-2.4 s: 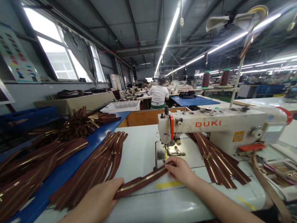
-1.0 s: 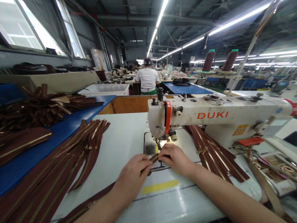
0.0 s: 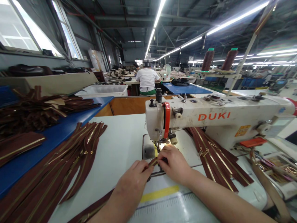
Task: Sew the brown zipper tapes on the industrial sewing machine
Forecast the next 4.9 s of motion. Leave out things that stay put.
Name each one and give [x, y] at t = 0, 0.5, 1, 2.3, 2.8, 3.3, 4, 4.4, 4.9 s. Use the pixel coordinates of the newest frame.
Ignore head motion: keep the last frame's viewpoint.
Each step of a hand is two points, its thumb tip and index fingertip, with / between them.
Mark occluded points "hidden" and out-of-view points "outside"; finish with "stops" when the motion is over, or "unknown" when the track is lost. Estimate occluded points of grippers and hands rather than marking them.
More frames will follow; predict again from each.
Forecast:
brown zipper tape with gold teeth: [100, 203] [153, 164] [152, 205] [158, 204] [160, 199] [162, 193] [162, 190] stops
left hand: [144, 174]/[154, 169] [146, 177]/[156, 173] [154, 176]/[162, 179] [156, 171]/[164, 164] [156, 168]/[164, 160] [158, 162]/[164, 156] [157, 164]/[164, 159] [157, 164]/[164, 158] [158, 166]/[165, 161]
right hand: [159, 159]/[159, 163] [159, 158]/[159, 161] [158, 159]/[159, 160] [163, 174]/[163, 177] [163, 173]/[164, 173] [163, 167]/[164, 167] stops

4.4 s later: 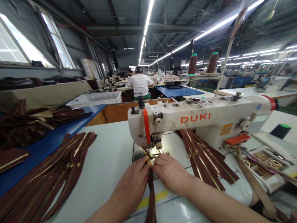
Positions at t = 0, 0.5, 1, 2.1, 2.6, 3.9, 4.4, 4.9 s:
brown zipper tape with gold teeth: [152, 198] [151, 197] [149, 199] [149, 192] [149, 193] [157, 204] outside [157, 217]
left hand: [146, 171]/[153, 165] [147, 173]/[155, 168] [143, 177]/[154, 171] [146, 170]/[156, 165] [146, 170]/[155, 164] outside outside outside/[165, 222]
right hand: [154, 173]/[153, 173] [153, 175]/[153, 175] [151, 180]/[153, 180] [152, 176]/[152, 176] [152, 176]/[153, 176] [159, 192]/[152, 195] [170, 219]/outside [167, 210]/[156, 206]

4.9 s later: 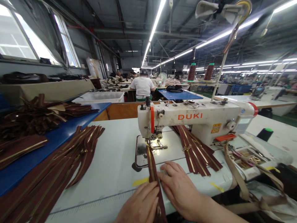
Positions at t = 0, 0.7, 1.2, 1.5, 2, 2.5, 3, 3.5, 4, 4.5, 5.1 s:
brown zipper tape with gold teeth: [156, 187] [155, 185] [155, 182] [153, 185] [154, 189] [154, 191] [155, 192] [154, 187] [153, 182] [152, 173] [147, 171]
left hand: [154, 201]/[162, 191] [156, 195]/[160, 188] [155, 194]/[160, 187] [147, 183]/[157, 177] [148, 176]/[157, 174] [149, 177]/[157, 175] [148, 177]/[157, 173] [147, 179]/[157, 174] [145, 177]/[156, 170] [148, 162]/[154, 157] [147, 160]/[152, 154]
right hand: [163, 183]/[155, 181] [160, 179]/[155, 182] [157, 185]/[155, 182] [157, 187]/[154, 182] [161, 182]/[158, 179] [160, 186]/[158, 184] [161, 187]/[158, 182] [160, 189]/[158, 185] [159, 186]/[158, 183] [155, 167]/[156, 167] [155, 155]/[153, 154]

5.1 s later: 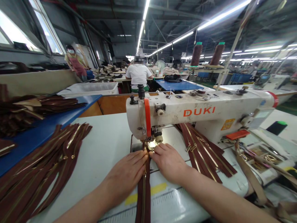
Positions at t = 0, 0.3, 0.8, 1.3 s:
brown zipper tape with gold teeth: [144, 182] [143, 186] [132, 200] [81, 222]
left hand: [144, 168]/[150, 158] [146, 165]/[150, 157] outside/[136, 212] outside
right hand: [154, 160]/[152, 158] [154, 160]/[153, 160] [151, 165]/[142, 161] [137, 189]/[127, 176]

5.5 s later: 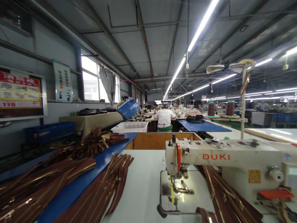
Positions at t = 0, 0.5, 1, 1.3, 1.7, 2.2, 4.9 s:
brown zipper tape with gold teeth: hidden hidden [167, 215] [173, 213] [172, 205] [173, 198] [172, 199]

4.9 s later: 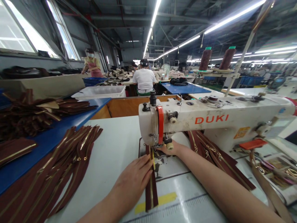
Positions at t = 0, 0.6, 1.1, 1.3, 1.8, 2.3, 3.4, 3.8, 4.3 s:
brown zipper tape with gold teeth: [150, 170] [154, 166] [156, 165] [156, 165] [155, 167] [155, 166] [154, 163] [155, 169] [155, 171]
left hand: [151, 169]/[156, 162] [155, 169]/[157, 160] [156, 169]/[158, 159] [156, 169]/[158, 159] [156, 170]/[158, 160] [155, 169]/[158, 159] [156, 179]/[158, 165] [158, 210]/[166, 195] [157, 212]/[167, 199]

